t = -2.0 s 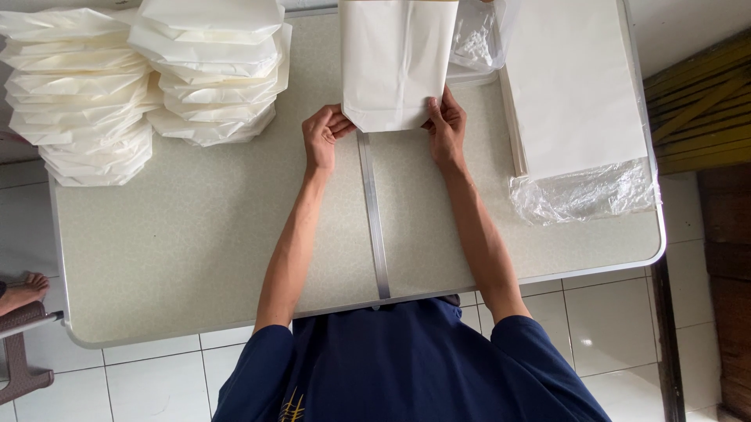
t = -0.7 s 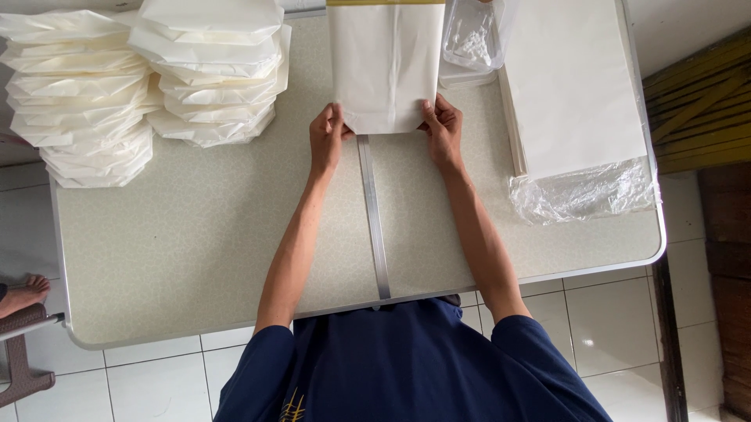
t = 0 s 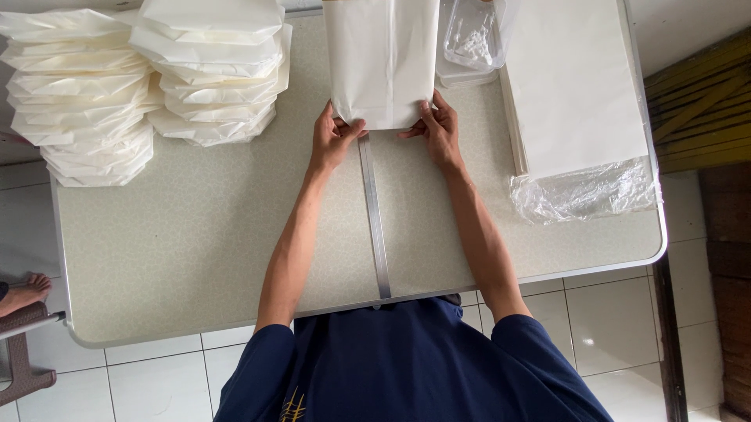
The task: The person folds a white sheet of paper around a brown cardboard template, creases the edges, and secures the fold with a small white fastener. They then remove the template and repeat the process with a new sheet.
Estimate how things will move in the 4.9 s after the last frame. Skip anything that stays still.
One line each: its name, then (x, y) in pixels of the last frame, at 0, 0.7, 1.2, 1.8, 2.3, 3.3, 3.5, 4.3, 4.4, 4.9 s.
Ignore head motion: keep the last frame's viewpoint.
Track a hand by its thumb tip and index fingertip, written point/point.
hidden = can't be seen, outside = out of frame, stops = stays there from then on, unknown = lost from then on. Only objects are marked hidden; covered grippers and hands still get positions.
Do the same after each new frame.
folded white paper bag: (383, 62) (381, 63) (384, 61) (393, 72) (380, 106) (389, 109) (390, 109) (410, 94) (426, 89) (490, 70)
brown cardboard template: (368, 1) (347, 1) outside (384, 45) (357, 95) (363, 113) (363, 111) (342, 110) (341, 107) (345, 90)
left hand: (363, 121)/(347, 95) (364, 122)/(351, 94) (363, 119)/(346, 89) (357, 106)/(314, 68) (289, 97)/(310, 88) (339, 114)/(321, 115) (342, 111)/(324, 113) (325, 111)/(310, 110) (322, 110)/(307, 110) (305, 99)/(302, 105)
right hand: (423, 102)/(420, 83) (407, 114)/(425, 70) (428, 99)/(427, 73) (450, 97)/(443, 84) (435, 96)/(438, 71) (442, 95)/(431, 95) (445, 92)/(445, 73) (466, 89)/(461, 78) (481, 91)/(479, 82) (530, 96)/(522, 74)

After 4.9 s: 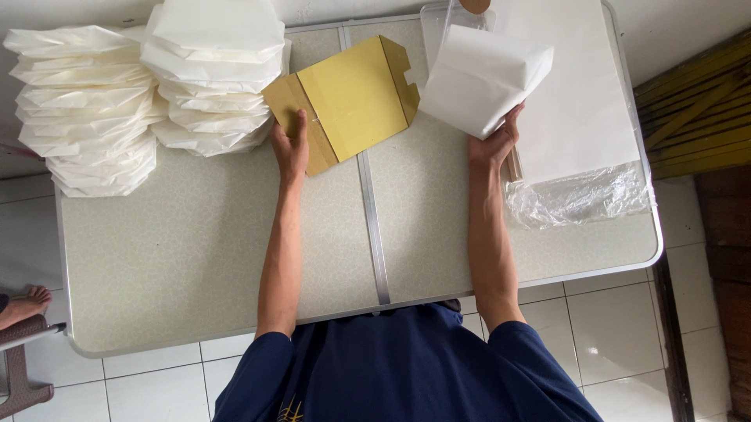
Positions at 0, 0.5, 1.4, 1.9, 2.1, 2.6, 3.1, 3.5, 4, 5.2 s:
folded white paper bag: (485, 81) (528, 65) (418, 64) (416, 70) (408, 74) (394, 78) (392, 88) (410, 78) (398, 89) (209, 14)
brown cardboard template: (344, 102) (357, 117) (399, 133) stops
left hand: (306, 111)/(303, 117) (310, 108)/(301, 105) (364, 138)/(364, 136) (375, 140)/(375, 139) (369, 135)/(376, 133) (376, 139)/(372, 138) (348, 126)/(351, 115) (336, 121)/(341, 111) (369, 134)/(363, 132) (376, 141)/(372, 137)
right hand: (524, 105)/(515, 84) (523, 110)/(530, 96) (414, 129)/(436, 100) (400, 132)/(413, 110) (396, 135)/(408, 111) (388, 138)/(401, 111) (424, 117)/(422, 109) (434, 109)/(431, 100) (433, 110)/(444, 83) (262, 11)/(272, 16)

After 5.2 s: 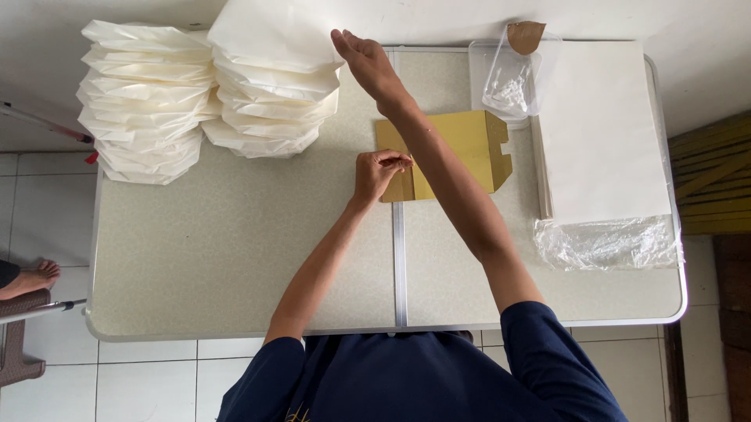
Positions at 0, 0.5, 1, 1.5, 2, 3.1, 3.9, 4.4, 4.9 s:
brown cardboard template: (445, 155) (445, 155) (445, 155) (445, 155) (445, 155) (426, 143) stops
white paper sheet: (600, 129) (600, 129) (600, 129) (600, 129) (600, 129) (600, 129) (600, 129) (611, 135) (624, 138)
left hand: (413, 162)/(409, 159) (392, 160)/(390, 169) (404, 161)/(385, 168) (399, 143)/(404, 142) (404, 138)/(404, 129) (402, 147)/(401, 140) (392, 139)/(393, 157) stops
right hand: (333, 32)/(335, 37) (354, 4)/(349, 3) (334, 10)/(331, 19) (392, 35)/(371, 31) (445, 171)/(448, 117) (439, 132)/(471, 94) (549, 109)/(590, 76) (554, 126)/(570, 98) (560, 123)/(593, 106)

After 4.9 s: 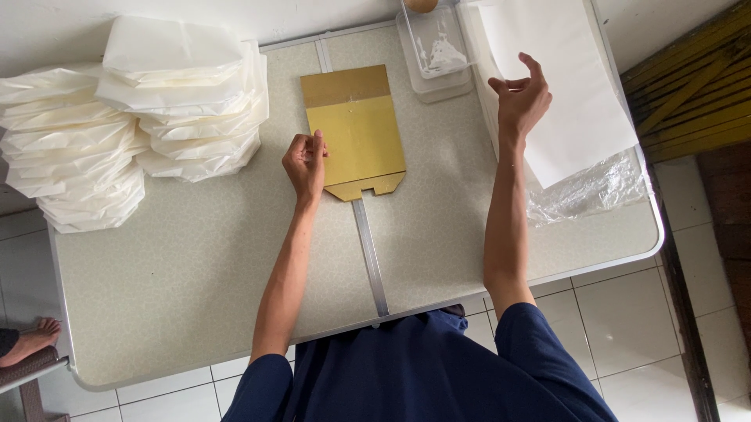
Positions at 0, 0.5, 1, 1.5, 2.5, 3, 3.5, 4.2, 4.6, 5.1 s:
brown cardboard template: (353, 131) (354, 132) (353, 137) (318, 91) (314, 95) (337, 111) (359, 110) (345, 122) (353, 127) (359, 133)
white paper sheet: (556, 82) (568, 79) (571, 85) (528, 67) (350, 160) (340, 164) stops
left hand: (318, 133)/(324, 150) (350, 142)/(298, 128) (350, 153)/(314, 152) (316, 132)/(279, 106) (301, 114)/(283, 108) (330, 128)/(310, 121) (335, 144)/(310, 118) (322, 148)/(299, 124) (325, 156)/(308, 125) (328, 150)/(312, 137)
right hand: (492, 80)/(520, 56) (509, 79)/(528, 60) (524, 74)/(540, 64) (466, 63)/(467, 48) (351, 176)/(346, 163) (388, 106)/(383, 92) (392, 118)/(390, 95) (385, 119)/(387, 93) (384, 122)/(396, 91) (376, 126)/(395, 100)

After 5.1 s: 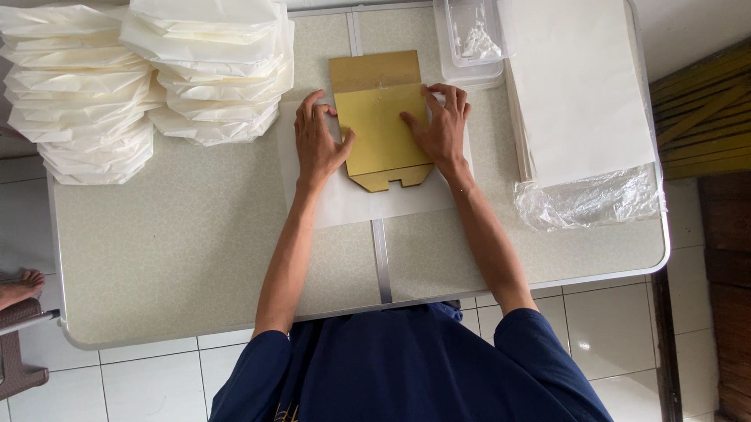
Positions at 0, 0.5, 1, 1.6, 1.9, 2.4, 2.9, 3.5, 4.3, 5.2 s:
left hand: (348, 133)/(333, 118) (350, 122)/(331, 115) (352, 119)/(330, 96) (349, 117)/(330, 101) (345, 114)/(328, 99) (348, 119)/(305, 87) (343, 132)/(349, 111) (383, 139)/(350, 111) (410, 169)/(403, 134) (384, 145)/(394, 123)
right hand: (400, 114)/(422, 90) (404, 113)/(426, 83) (399, 112)/(421, 89) (400, 108)/(417, 82) (399, 109)/(419, 88) (406, 105)/(418, 90) (407, 106)/(416, 93) (407, 107)/(415, 96) (428, 98)/(431, 84) (404, 114)/(421, 112)

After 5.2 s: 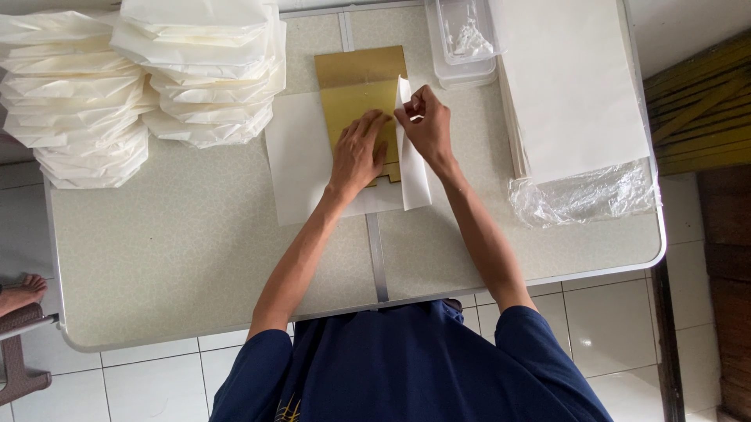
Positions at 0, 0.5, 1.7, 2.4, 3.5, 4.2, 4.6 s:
left hand: (379, 143)/(389, 120) (395, 144)/(379, 104) (399, 166)/(385, 115) (394, 147)/(388, 132) (397, 117)/(413, 99) (408, 122)/(410, 95) (410, 118)/(407, 91)
right hand: (398, 111)/(416, 109) (391, 112)/(402, 118) (390, 117)/(396, 112) (390, 117)/(393, 108) (410, 136)/(418, 88) (410, 197)/(430, 130) (393, 203)/(408, 151)

